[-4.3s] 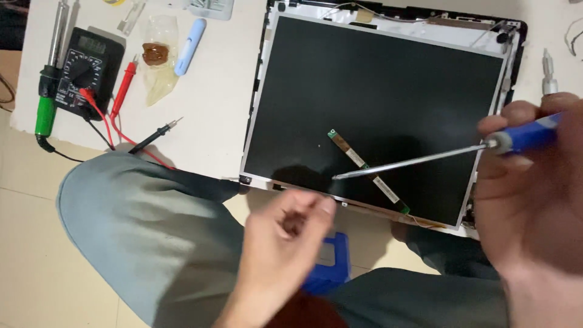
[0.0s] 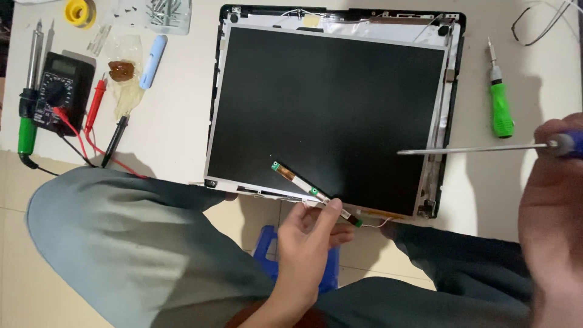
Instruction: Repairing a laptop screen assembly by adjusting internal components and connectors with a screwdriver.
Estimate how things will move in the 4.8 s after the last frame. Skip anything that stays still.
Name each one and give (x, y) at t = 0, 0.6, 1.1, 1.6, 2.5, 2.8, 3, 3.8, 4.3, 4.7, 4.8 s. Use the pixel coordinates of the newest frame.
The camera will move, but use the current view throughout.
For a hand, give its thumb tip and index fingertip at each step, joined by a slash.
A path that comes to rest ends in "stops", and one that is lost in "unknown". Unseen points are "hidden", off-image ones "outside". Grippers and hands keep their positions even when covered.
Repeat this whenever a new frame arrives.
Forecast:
blue-handled screwdriver: hidden (469, 160) (381, 164) (379, 157) (372, 160) (373, 159) (371, 160) (370, 164) (403, 153) (397, 156) (395, 158)
narrow green inverter circuit board: (315, 192) (304, 223) (303, 209) (303, 207) stops
left hand: (334, 203)/(335, 206) (324, 226)/(324, 224) (303, 212)/(313, 212) (302, 211)/(310, 211) (302, 209)/(310, 210) (301, 209)/(311, 211) (301, 210)/(309, 210) (302, 210)/(310, 213) (305, 211)/(301, 207) (305, 209)/(302, 214) (305, 208)/(302, 215)

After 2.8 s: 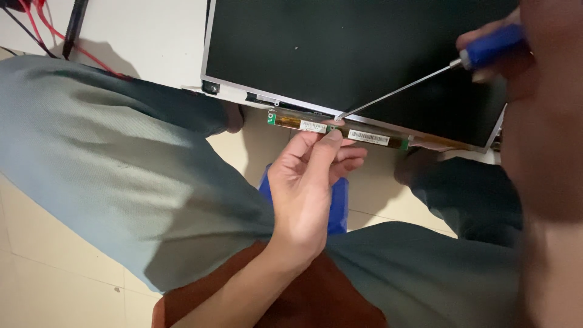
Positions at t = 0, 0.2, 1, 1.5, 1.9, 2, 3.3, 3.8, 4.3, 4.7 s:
blue-handled screwdriver: (456, 63) (455, 63) (459, 64) (498, 59) (484, 65) (479, 68) (472, 59) (463, 60) (501, 51) (511, 46)
left hand: (335, 134)/(346, 138) (335, 135)/(345, 136) (336, 136)/(345, 141) (340, 136)/(333, 132) (342, 132)/(337, 139) stops
right hand: (528, 19)/(502, 21) (535, 13)/(503, 22) (538, 13)/(517, 20) outside/(540, 25) (571, 23)/(532, 24) (563, 17)/(531, 26) outside outside/(529, 2) outside outside

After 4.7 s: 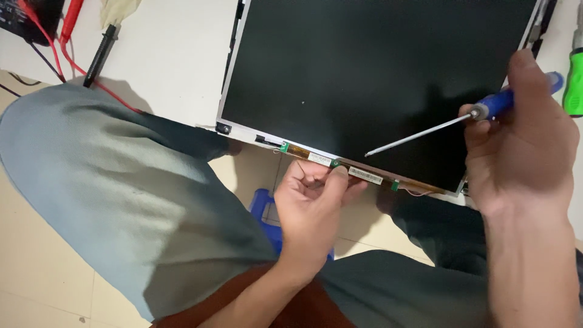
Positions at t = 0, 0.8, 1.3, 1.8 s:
blue-handled screwdriver: (472, 114) (482, 105) (479, 119) (463, 122)
narrow green inverter circuit board: (338, 166) (335, 187) hidden hidden
left hand: (341, 169)/(332, 179) (335, 188)/(336, 182) (329, 184)/(346, 185) (332, 149)/(327, 139)
right hand: (523, 61)/(513, 83) (538, 67)/(517, 79) (525, 96)/(517, 89) (528, 68)/(521, 85)

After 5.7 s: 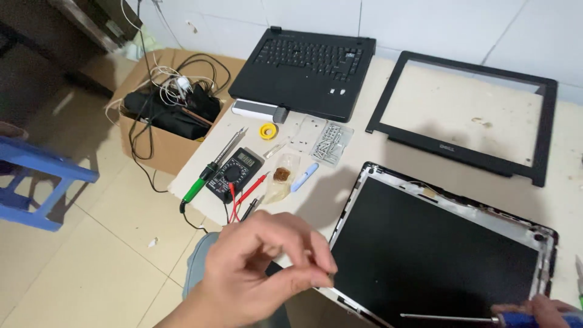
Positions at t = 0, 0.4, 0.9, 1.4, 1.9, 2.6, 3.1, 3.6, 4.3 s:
blue-handled screwdriver: (496, 320) outside outside outside outside outside outside outside outside
tiny dark screw: (332, 276) outside outside outside outside outside outside outside hidden
left hand: (327, 278)/(301, 264) outside outside outside outside outside outside outside (315, 177)/(312, 176)
right hand: (528, 322)/(538, 319) outside outside outside outside outside outside outside outside

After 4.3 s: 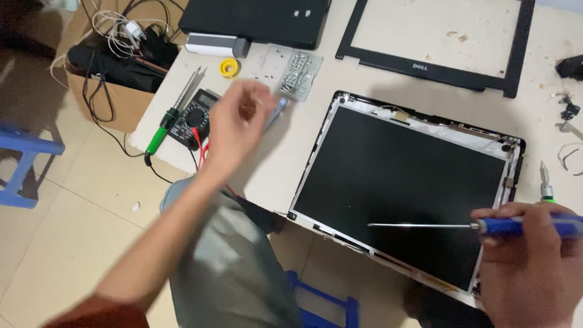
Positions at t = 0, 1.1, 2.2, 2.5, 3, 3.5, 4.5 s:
blue-handled screwdriver: (475, 226) (493, 231) (503, 230) (502, 229) (509, 232) (530, 257) (551, 311)
left hand: (272, 98)/(268, 98) (264, 72)/(269, 73) (263, 71)/(266, 76) (262, 68)/(260, 82) (286, 52)/(280, 60) (392, 255)/(379, 255) (395, 289)/(378, 269)
right hand: (533, 204)/(532, 211) (558, 213)/(559, 217) (570, 207)/(558, 215) (566, 207)/(562, 214) (576, 214)/(573, 220) outside outside

